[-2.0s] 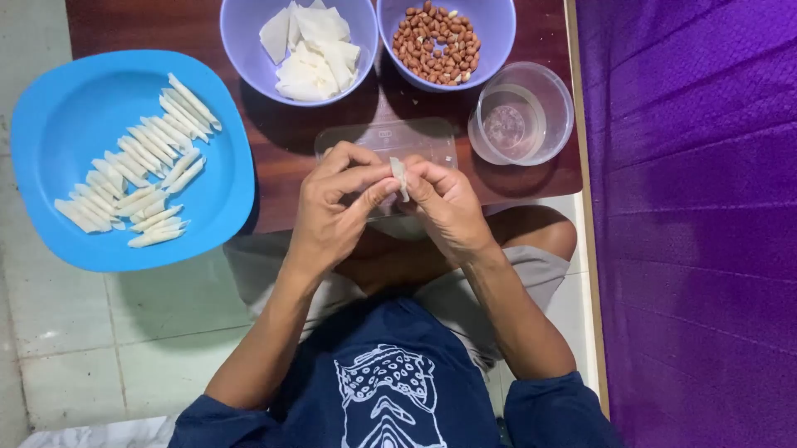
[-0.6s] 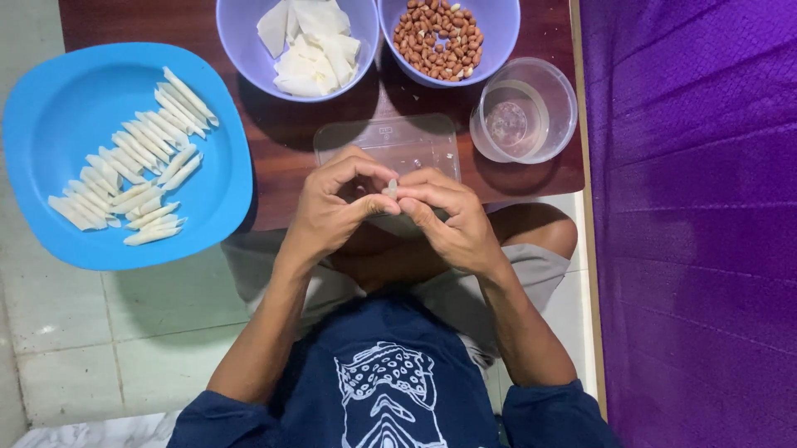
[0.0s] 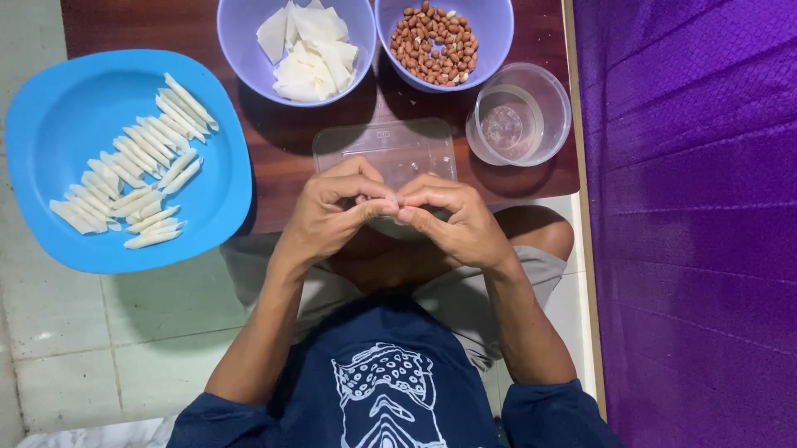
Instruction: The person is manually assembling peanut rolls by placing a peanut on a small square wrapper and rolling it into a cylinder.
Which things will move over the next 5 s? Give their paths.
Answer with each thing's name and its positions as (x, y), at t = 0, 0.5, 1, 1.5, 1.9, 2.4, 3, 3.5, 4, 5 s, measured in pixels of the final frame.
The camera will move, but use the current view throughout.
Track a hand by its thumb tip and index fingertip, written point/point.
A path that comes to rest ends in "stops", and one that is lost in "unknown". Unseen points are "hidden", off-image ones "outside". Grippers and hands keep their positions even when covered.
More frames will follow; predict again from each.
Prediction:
white rolled wrapper: (397, 203) (401, 186) (406, 177) (344, 180) (175, 183) (167, 190) (170, 186) (166, 181) (167, 181) (171, 188)
left hand: (394, 208)/(396, 201) (379, 175)/(383, 174) (397, 197)/(399, 200) (312, 220)/(317, 219) (110, 210)/(105, 205) (161, 200)/(154, 195) (156, 190)/(150, 194) (151, 190)/(140, 183) (151, 192)/(137, 186) (264, 134)/(263, 126)
right hand: (399, 212)/(393, 217) (405, 194)/(396, 196) (407, 183)/(391, 183) (343, 191)/(337, 189) (183, 176)/(169, 180) (169, 173)/(177, 170) (173, 174)/(175, 167) (164, 170)/(169, 168) (170, 168)/(173, 169) (318, 124)/(308, 121)

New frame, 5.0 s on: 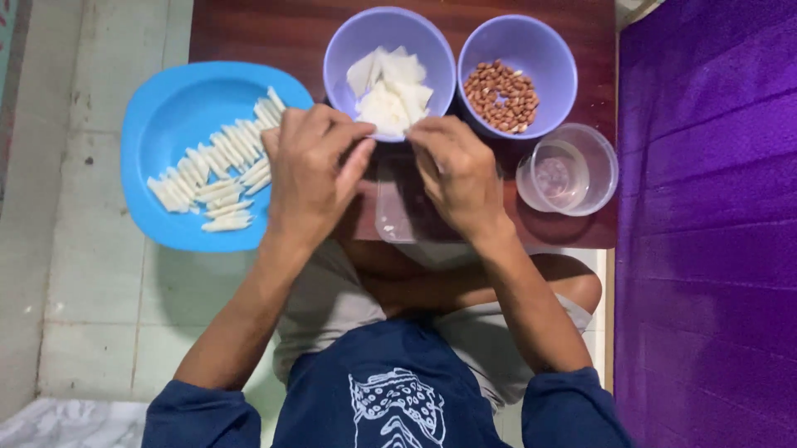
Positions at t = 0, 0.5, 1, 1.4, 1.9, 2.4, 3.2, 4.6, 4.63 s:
white square wrapper: hidden hidden (416, 144) (450, 195) (459, 195) (462, 191) (456, 195) (456, 205) (454, 206)
left hand: (373, 143)/(372, 136) (369, 107)/(362, 115) (399, 145)/(412, 130) (454, 198)/(456, 172) (457, 189)/(463, 189) (460, 203)/(464, 199) (448, 195)/(451, 168) (458, 196)/(463, 188) (457, 199)/(462, 189)
right hand: (418, 142)/(411, 138) (424, 170)/(418, 154) (441, 162)/(452, 113) (454, 200)/(465, 169) (471, 193)/(467, 184) (463, 204)/(469, 197) (470, 201)/(476, 183) (458, 210)/(465, 190) (459, 209)/(465, 191)

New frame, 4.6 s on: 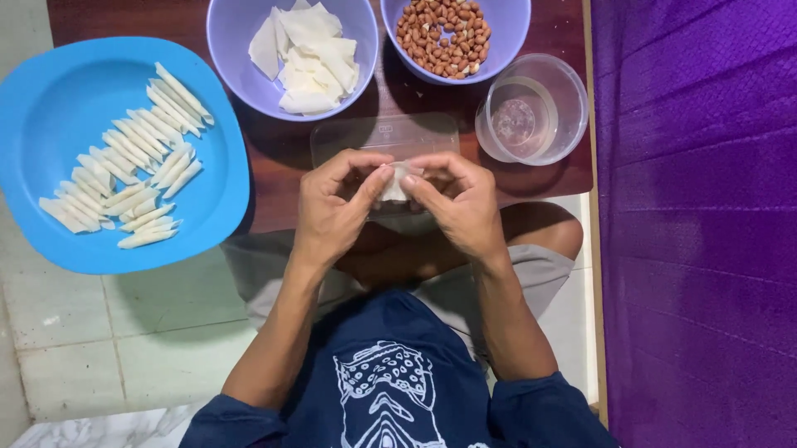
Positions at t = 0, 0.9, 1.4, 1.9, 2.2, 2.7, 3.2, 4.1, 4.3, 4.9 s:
white square wrapper: (396, 182) (394, 183) (395, 182) (395, 179) (393, 177) (401, 158) (388, 166) (384, 176) (385, 171) (388, 169)
left hand: (394, 175)/(397, 163) (398, 183)/(399, 170) (398, 185)/(399, 173) (387, 183)/(388, 168) (391, 196)/(381, 160) (367, 169)/(370, 158) (334, 140)/(319, 97) (376, 182)/(368, 174) stops
right hand: (404, 184)/(408, 162) (405, 183)/(404, 167) (406, 186)/(409, 167) (422, 180)/(422, 163) (410, 186)/(415, 161) (418, 174)/(404, 164) (394, 177)/(391, 163) (407, 181)/(396, 174) (390, 191)/(386, 183) (395, 174)/(396, 172)

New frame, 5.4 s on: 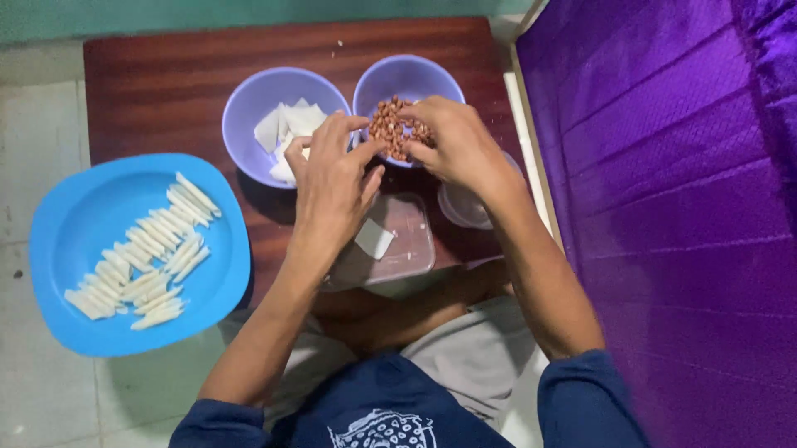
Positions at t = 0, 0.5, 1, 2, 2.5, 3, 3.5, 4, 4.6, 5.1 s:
left hand: (381, 168)/(384, 150) (380, 162)/(384, 153) (384, 168)/(389, 159) (379, 246)/(380, 242) (381, 247)/(377, 247) (380, 246)/(375, 247) (379, 246)/(376, 247) (373, 249)/(371, 245) stops
right hand: (411, 150)/(403, 117) (425, 117)/(404, 95) (428, 138)/(425, 134) (407, 243)/(397, 239) (383, 246)/(384, 245) (385, 245)/(380, 242) (384, 248)/(382, 244) (385, 248)/(380, 245) (383, 241)/(387, 240) (385, 237)/(383, 236)

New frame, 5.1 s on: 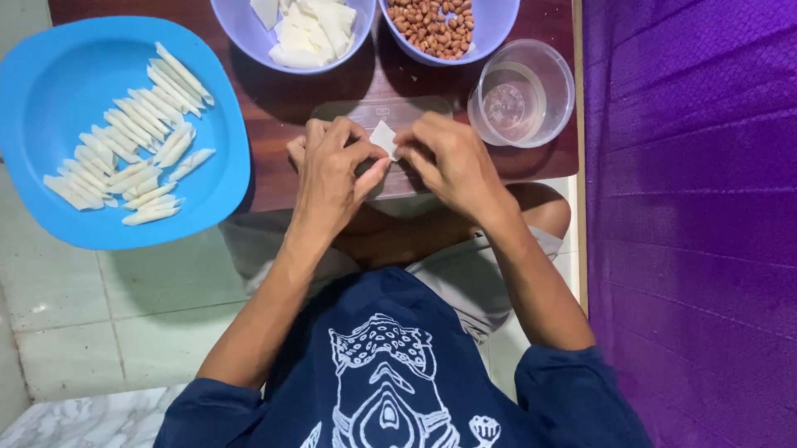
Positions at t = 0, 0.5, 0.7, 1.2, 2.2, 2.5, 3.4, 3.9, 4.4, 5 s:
left hand: (389, 161)/(384, 162) (386, 162)/(378, 163) (383, 162)/(378, 158) (376, 158)/(375, 156) (164, 174)/(157, 167) (172, 176)/(165, 167) (172, 175)/(162, 165) (169, 176)/(155, 165) (165, 167)/(148, 166) (167, 175)/(143, 172)
right hand: (403, 154)/(402, 152) (394, 163)/(389, 160) (390, 156)/(387, 154) (386, 157)/(383, 152) (186, 156)/(189, 154) (189, 154)/(191, 151) (183, 153)/(184, 149) (174, 155)/(179, 152) (175, 152)/(175, 152) (189, 156)/(176, 149)

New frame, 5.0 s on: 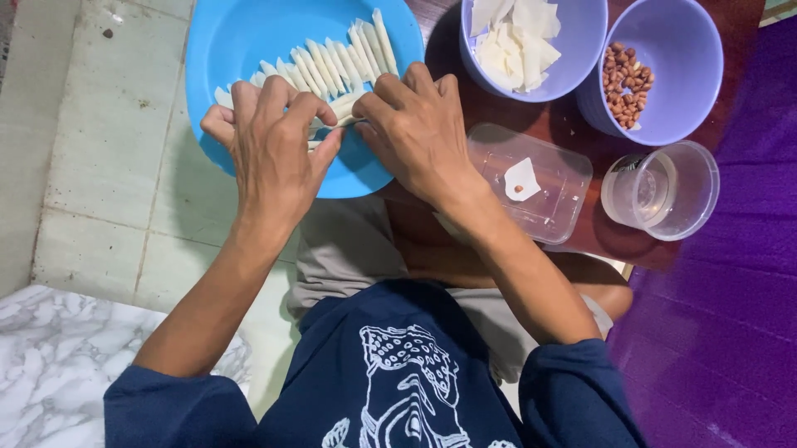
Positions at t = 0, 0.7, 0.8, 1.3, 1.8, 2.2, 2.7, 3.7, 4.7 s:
white square wrapper: (522, 179) (522, 179) (522, 179) (530, 188) (534, 189) (532, 187) (527, 181) (533, 188) (534, 192)
left hand: (336, 127)/(327, 118) (486, 216)/(484, 208) (499, 209)/(500, 198) (526, 211)/(522, 203) (527, 208)/(520, 207) (524, 206)/(516, 205) (519, 204)/(517, 200) (525, 204)/(519, 194) (525, 205)/(520, 203)
right hand: (366, 119)/(365, 110) (543, 210)/(546, 202) (536, 213)/(542, 205) (529, 214)/(539, 200) (532, 210)/(538, 204) (534, 210)/(532, 209) (526, 199)/(527, 198) (527, 206)/(527, 202) (533, 201)/(533, 203)

